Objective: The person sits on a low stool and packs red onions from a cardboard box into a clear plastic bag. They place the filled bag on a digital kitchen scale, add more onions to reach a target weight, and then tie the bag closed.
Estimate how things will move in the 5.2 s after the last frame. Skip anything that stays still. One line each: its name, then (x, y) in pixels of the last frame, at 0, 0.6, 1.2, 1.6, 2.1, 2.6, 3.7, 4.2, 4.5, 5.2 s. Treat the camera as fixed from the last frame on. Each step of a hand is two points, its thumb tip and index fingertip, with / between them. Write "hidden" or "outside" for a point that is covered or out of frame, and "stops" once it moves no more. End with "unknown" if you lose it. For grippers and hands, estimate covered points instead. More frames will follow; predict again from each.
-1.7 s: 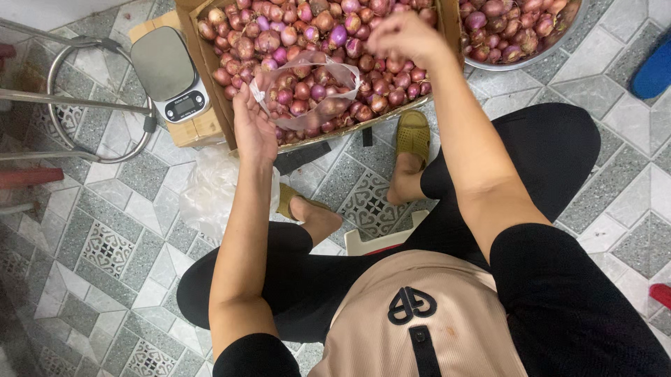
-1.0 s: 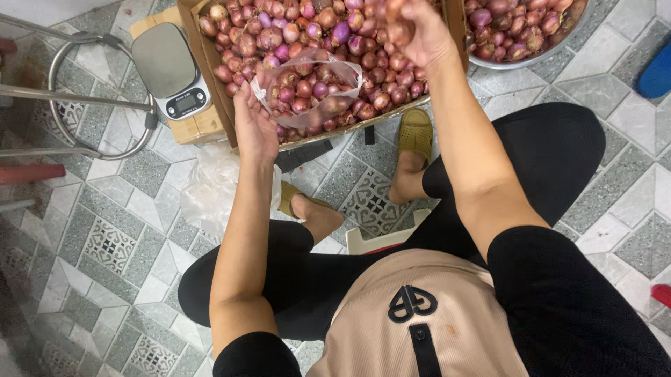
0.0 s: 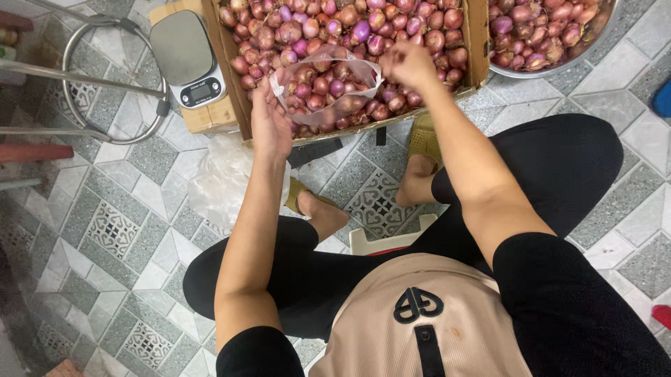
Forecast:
right hand: (384, 69)/(386, 62) (314, 99)/(305, 80) (327, 68)/(326, 72) (321, 88)/(317, 90) (326, 72)/(322, 70) (334, 69)/(331, 71) (331, 140)/(348, 137) (335, 155)/(357, 136) (341, 159)/(361, 131) (382, 92)/(382, 67)

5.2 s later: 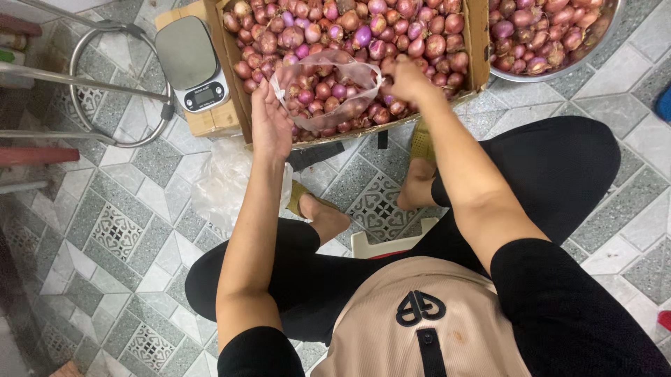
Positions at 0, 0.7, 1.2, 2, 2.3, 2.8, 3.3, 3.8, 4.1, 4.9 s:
handful of red onions: hidden hidden (419, 54) (405, 55) (403, 50) (401, 42) (399, 33) (394, 49) (391, 58) hidden
right hand: (383, 95)/(383, 70) (387, 76)/(399, 65) (409, 33)/(403, 32) (396, 36)/(392, 30) (383, 38)/(389, 48) (379, 74)/(388, 64) (382, 36)/(386, 31) (371, 75)/(368, 55) (374, 41)/(377, 32) (313, 108)/(308, 101)

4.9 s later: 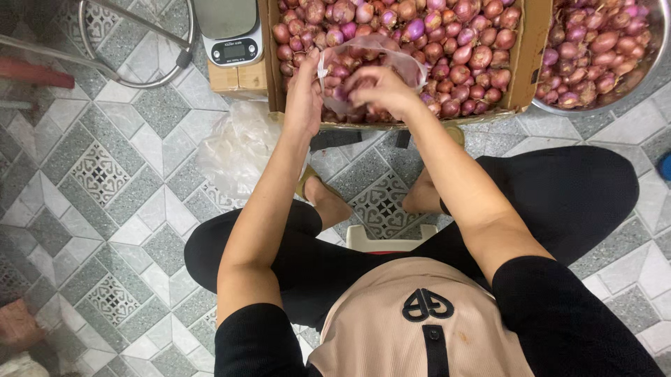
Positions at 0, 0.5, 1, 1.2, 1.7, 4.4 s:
handful of red onions: hidden hidden (389, 82) (372, 74) hidden hidden
right hand: (352, 98)/(347, 89) (345, 62)/(345, 64) (387, 67)/(381, 64) (370, 81)/(374, 62) (391, 69)/(392, 62) unknown

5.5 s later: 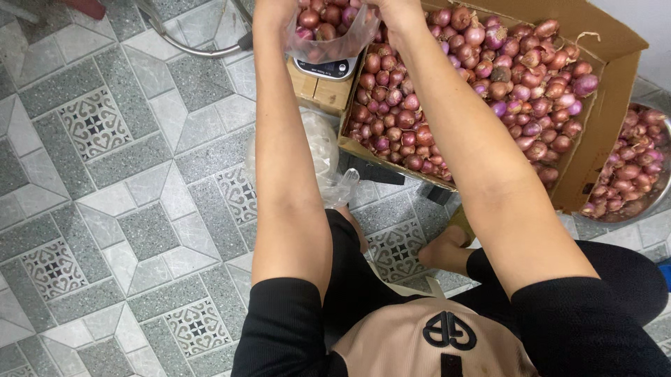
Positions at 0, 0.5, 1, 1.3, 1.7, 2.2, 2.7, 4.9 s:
clear plastic bag of red onions: hidden (337, 36) (349, 30) (349, 29) (344, 25) (329, 22) (324, 13) (398, 36)

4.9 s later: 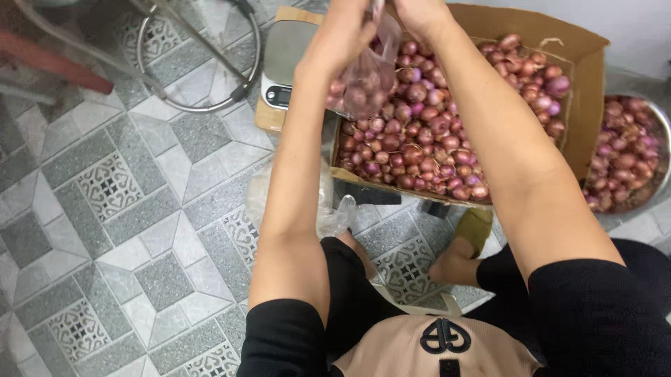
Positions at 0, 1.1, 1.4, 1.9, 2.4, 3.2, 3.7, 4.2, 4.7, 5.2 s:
clear plastic bag of red onions: (365, 73) (429, 115) (436, 112) (437, 113) (442, 105) (442, 113) (468, 88) (475, 88) stops
small taped cardboard box: (272, 114) (272, 114) (272, 114) (272, 114) (272, 114) (301, 124) (303, 125) (303, 116) stops
left hand: (379, 14)/(378, 1) (497, 86)/(485, 85) (461, 84)/(449, 89) (502, 90)/(497, 78) (361, 75)/(318, 56) (288, 94)/(250, 96) (274, 90)/(248, 95) (259, 65)/(244, 71) (262, 60)/(261, 72) (265, 67)/(256, 82)
right hand: (369, 19)/(362, 15) (473, 99)/(481, 112) (483, 124)/(478, 141) (480, 115)/(480, 122) (478, 91)/(471, 103) (477, 64)/(472, 75) (477, 58)/(483, 71) (303, 61)/(315, 67) (310, 45)/(317, 57) (304, 53)/(311, 51)

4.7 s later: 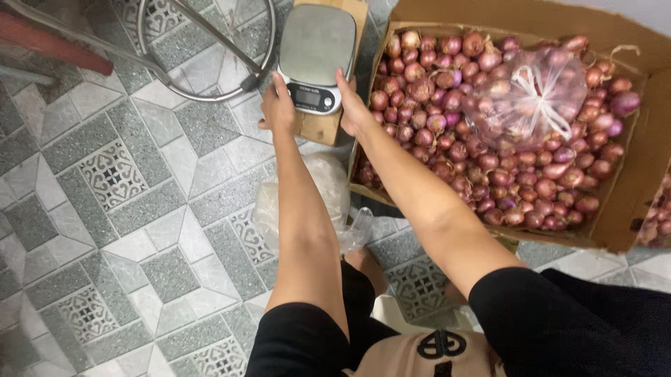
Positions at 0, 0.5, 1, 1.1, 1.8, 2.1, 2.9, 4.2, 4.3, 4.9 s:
digital kitchen scale: (316, 59) (310, 59) (307, 79) (302, 91) (303, 170) (311, 179) (320, 209) (336, 219) stops
small taped cardboard box: (318, 126) (318, 126) (318, 126) (318, 126) (319, 227) (329, 231) (336, 238) (346, 228) stops
left hand: (274, 61)/(273, 70) (278, 71)/(267, 83) (280, 102)/(270, 112) (278, 114)/(269, 124) (283, 200)/(272, 193) (317, 220)/(278, 215) (333, 258)/(298, 251) (389, 262)/(349, 230) (351, 268)/(309, 238) (307, 254)/(281, 216)
right hand: (334, 51)/(340, 58) (325, 61)/(334, 51) (320, 87)/(333, 71) (317, 97)/(327, 84) (308, 233)/(338, 180) (332, 276)/(346, 211) (354, 285)/(359, 239) unknown

